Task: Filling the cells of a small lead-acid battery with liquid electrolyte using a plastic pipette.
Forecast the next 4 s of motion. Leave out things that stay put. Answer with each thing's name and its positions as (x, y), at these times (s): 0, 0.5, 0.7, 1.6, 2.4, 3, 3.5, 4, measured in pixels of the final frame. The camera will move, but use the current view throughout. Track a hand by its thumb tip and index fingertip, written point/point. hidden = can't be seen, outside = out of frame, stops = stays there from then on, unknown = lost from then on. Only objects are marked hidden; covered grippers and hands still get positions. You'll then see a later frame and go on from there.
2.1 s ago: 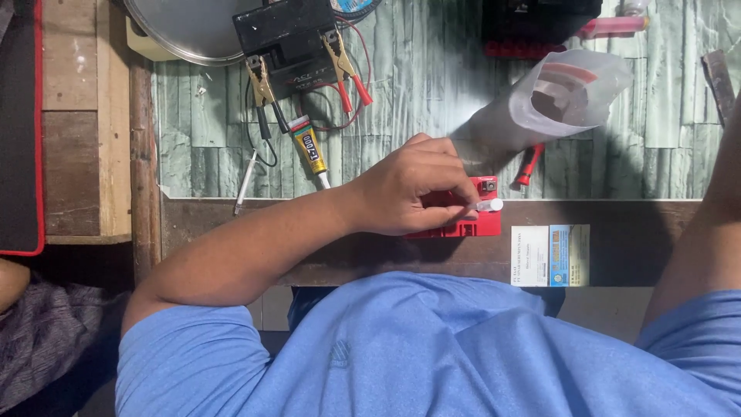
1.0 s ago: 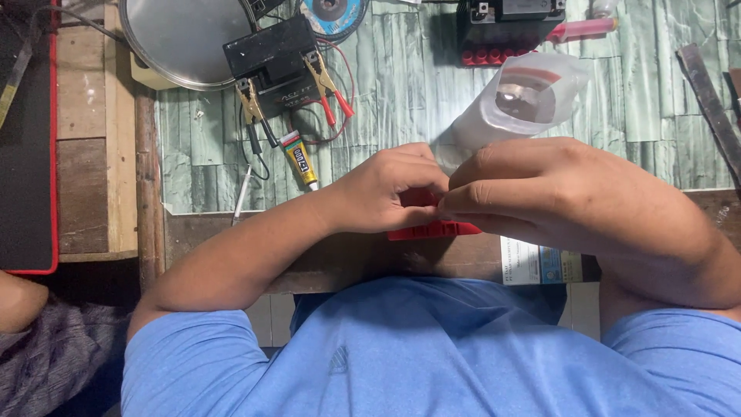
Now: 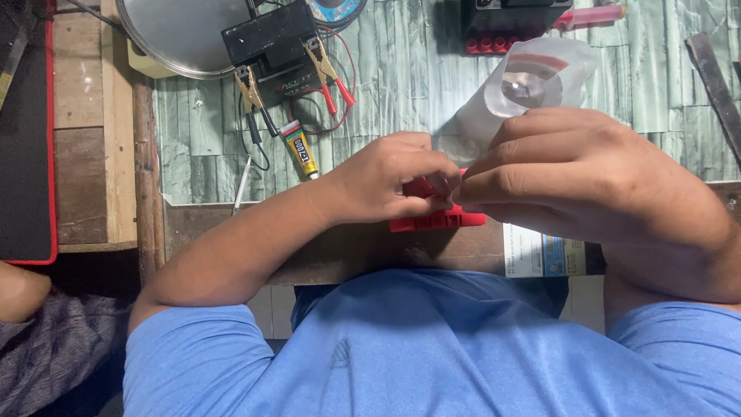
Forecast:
clear plastic syringe-style pipette with white plunger: (455, 195) (469, 195) (476, 190) (476, 191) stops
right hand: (471, 204)/(461, 198) (480, 203)/(499, 164) (480, 193)/(522, 159) (483, 188)/(519, 160) (486, 195)/(524, 175) (487, 201)/(529, 174) (492, 203)/(525, 183) (501, 209)/(523, 183)

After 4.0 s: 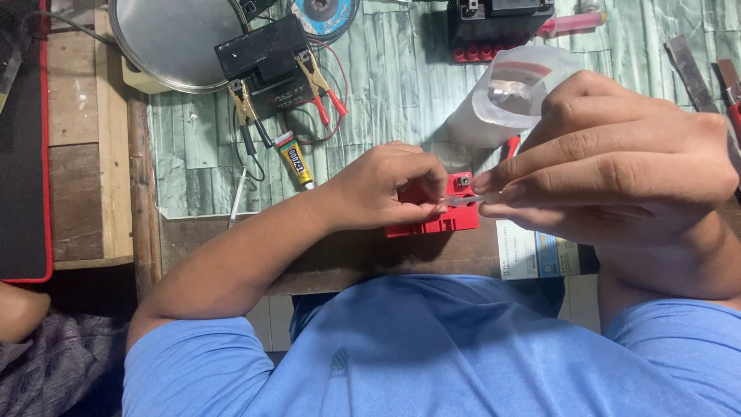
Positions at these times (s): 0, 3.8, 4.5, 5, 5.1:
clear plastic syringe-style pipette with white plunger: (465, 200) (614, 72) (447, 201) (465, 195) (463, 197)
left hand: (442, 210)/(437, 197) (422, 144)/(419, 135) (403, 149)/(406, 171) (418, 163)/(411, 176) (420, 166)/(412, 179)
right hand: (488, 212)/(507, 186) (725, 63)/(664, 36) (464, 214)/(458, 193) (476, 210)/(482, 187) (475, 215)/(479, 195)

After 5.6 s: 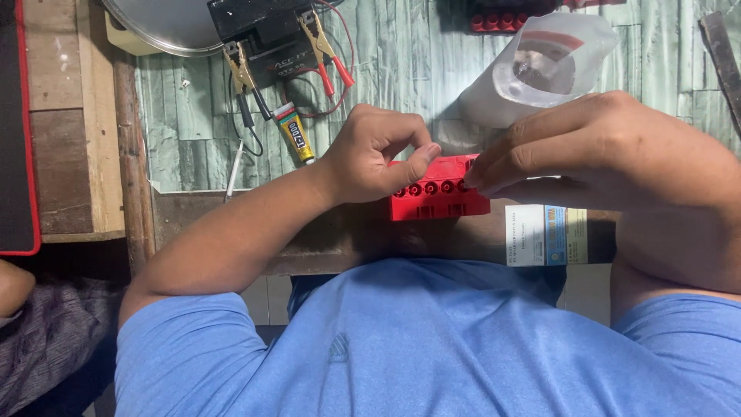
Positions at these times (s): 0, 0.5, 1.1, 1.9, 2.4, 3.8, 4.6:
clear plastic syringe-style pipette with white plunger: hidden hidden (483, 183) (512, 172) (510, 174) stops
left hand: (437, 149)/(419, 167) (472, 201)/(477, 173) (471, 187)/(484, 163) (466, 188)/(483, 163) (465, 188)/(481, 166) stops
right hand: (498, 206)/(482, 185) (494, 187)/(490, 184) (513, 203)/(504, 186) (534, 170)/(639, 88) (533, 167)/(639, 92) (536, 184)/(615, 102) (538, 195)/(553, 151)

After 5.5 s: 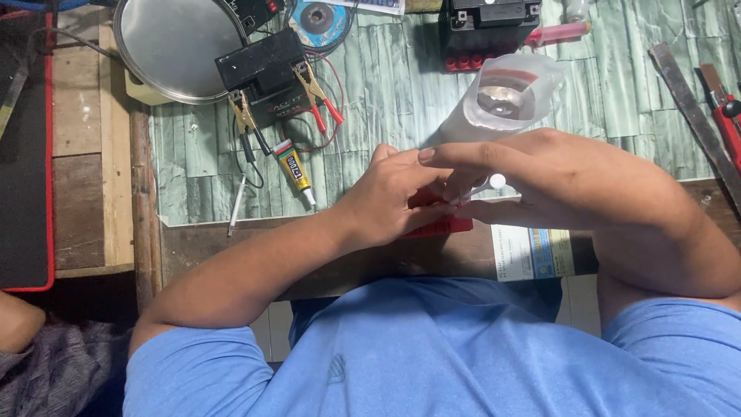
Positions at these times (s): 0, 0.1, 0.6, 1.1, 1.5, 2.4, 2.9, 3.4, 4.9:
clear plastic syringe-style pipette with white plunger: (478, 190) (477, 189) (476, 200) (478, 199) (474, 207) (487, 207) (490, 210) (565, 191) (585, 62)
left hand: (454, 208)/(455, 199) (454, 210)/(455, 193) (449, 209)/(442, 221) (450, 207)/(462, 198) (458, 216)/(458, 225) (456, 210)/(432, 206) (461, 223)/(444, 187) (449, 249)/(422, 144) (447, 214)/(435, 135)
right hand: (468, 216)/(434, 157) (467, 215)/(434, 156) (508, 197)/(424, 202) (505, 155)/(430, 196) (476, 152)/(421, 189) (473, 178)/(428, 202) (522, 200)/(436, 203) (656, 160)/(523, 176) outside/(633, 33)

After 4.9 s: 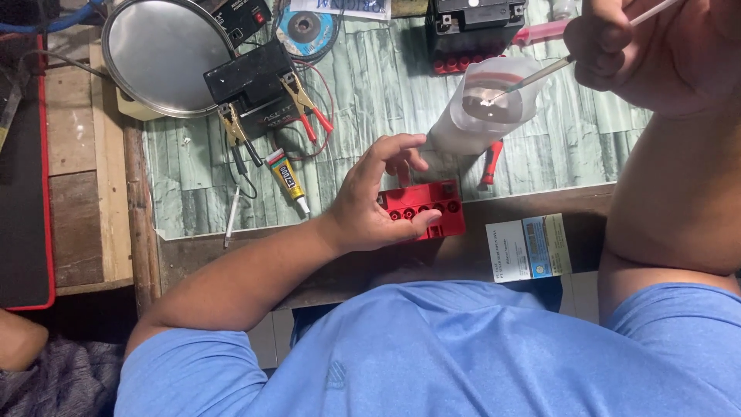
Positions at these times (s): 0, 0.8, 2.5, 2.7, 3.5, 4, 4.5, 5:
clear plastic syringe-style pipette with white plunger: (567, 60) (556, 67) hidden (551, 161) (504, 181) (484, 191) (470, 198) hidden
left hand: (438, 216)/(422, 138) (433, 208)/(418, 139) (411, 210)/(407, 127) (376, 185)/(407, 126) (381, 184)/(409, 129) (439, 211)/(432, 201) (437, 198)/(449, 202) (460, 203)/(468, 190)
right hand: (721, 0)/(614, 29) (610, 16)/(600, 34) unknown

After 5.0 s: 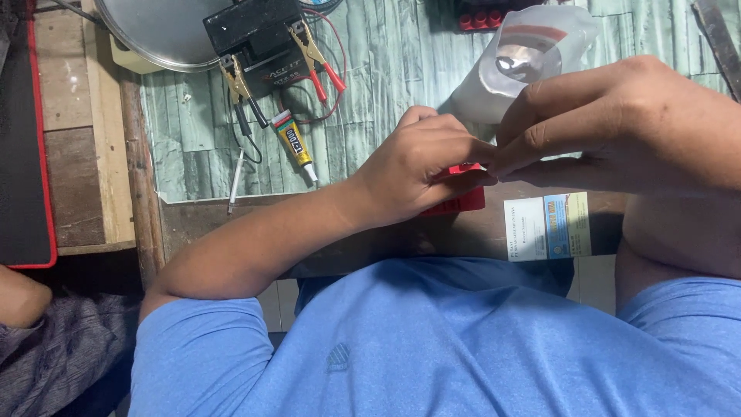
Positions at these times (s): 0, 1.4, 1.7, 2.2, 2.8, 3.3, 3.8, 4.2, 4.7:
clear plastic syringe-style pipette with white plunger: hidden (518, 159) (519, 160) (519, 159) (520, 160) (516, 155) (538, 131) (685, 20) outside
left hand: (485, 178)/(494, 164) (487, 179)/(495, 167) (482, 179)/(487, 171) (488, 174)/(502, 157) (484, 175)/(498, 158) (481, 179)/(466, 169) (481, 175)/(488, 120) (443, 158)/(459, 133) (434, 154)/(455, 137)
right hand: (512, 180)/(490, 169) (551, 172)/(570, 110) (549, 167)/(565, 118) (548, 170)/(556, 120) (552, 169)/(564, 121) (510, 193)/(463, 127) (539, 161)/(508, 71) (657, 27)/(665, 8) outside

